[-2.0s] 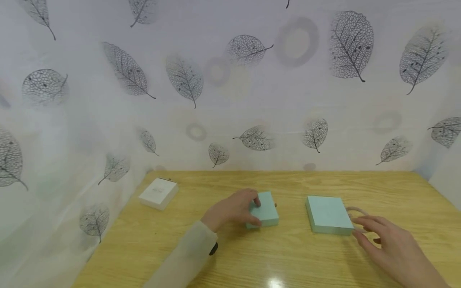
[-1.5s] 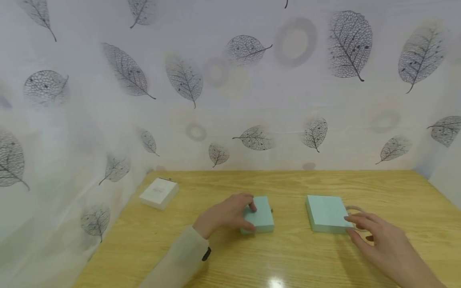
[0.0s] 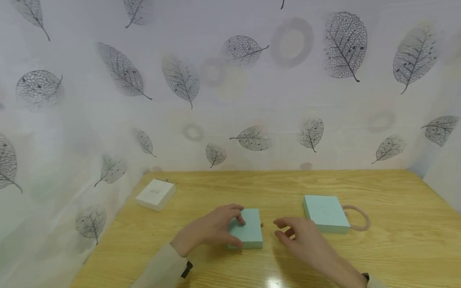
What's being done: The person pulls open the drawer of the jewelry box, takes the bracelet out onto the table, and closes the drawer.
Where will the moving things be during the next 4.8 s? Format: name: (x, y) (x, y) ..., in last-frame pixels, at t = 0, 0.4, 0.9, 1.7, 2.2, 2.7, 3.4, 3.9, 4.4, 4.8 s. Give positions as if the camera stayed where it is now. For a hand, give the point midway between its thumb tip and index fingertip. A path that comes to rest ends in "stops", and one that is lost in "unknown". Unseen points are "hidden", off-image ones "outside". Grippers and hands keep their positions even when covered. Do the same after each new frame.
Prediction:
right hand: (274, 229) (265, 225) (259, 224) stops

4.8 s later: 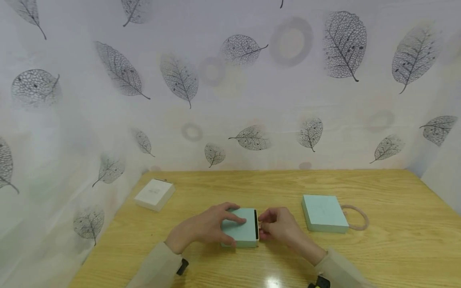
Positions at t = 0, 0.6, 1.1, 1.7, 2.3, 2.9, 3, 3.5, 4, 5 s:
right hand: (260, 225) (260, 226) (261, 227) (262, 226) (263, 226) (264, 226) (264, 226) (266, 226) (267, 227) (270, 227)

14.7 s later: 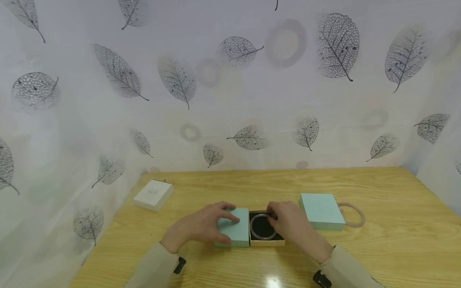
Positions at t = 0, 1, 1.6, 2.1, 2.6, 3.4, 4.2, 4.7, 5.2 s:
grayish pink bangle bracelet: (264, 226) (264, 225) (263, 225) (264, 223) (267, 215) (271, 208) (273, 201) (275, 196) (277, 193)
right hand: (267, 218) (269, 214) (267, 218) (270, 215) (274, 209) (280, 204) (282, 195) (282, 190) (282, 186)

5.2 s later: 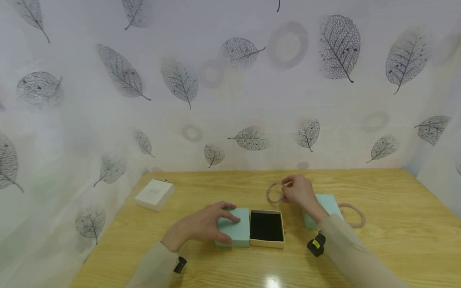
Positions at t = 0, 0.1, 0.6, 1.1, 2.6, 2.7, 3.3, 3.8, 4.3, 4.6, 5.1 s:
right hand: (282, 186) (283, 186) (283, 188) (283, 189) (282, 188) (281, 187) (278, 207) (284, 218) stops

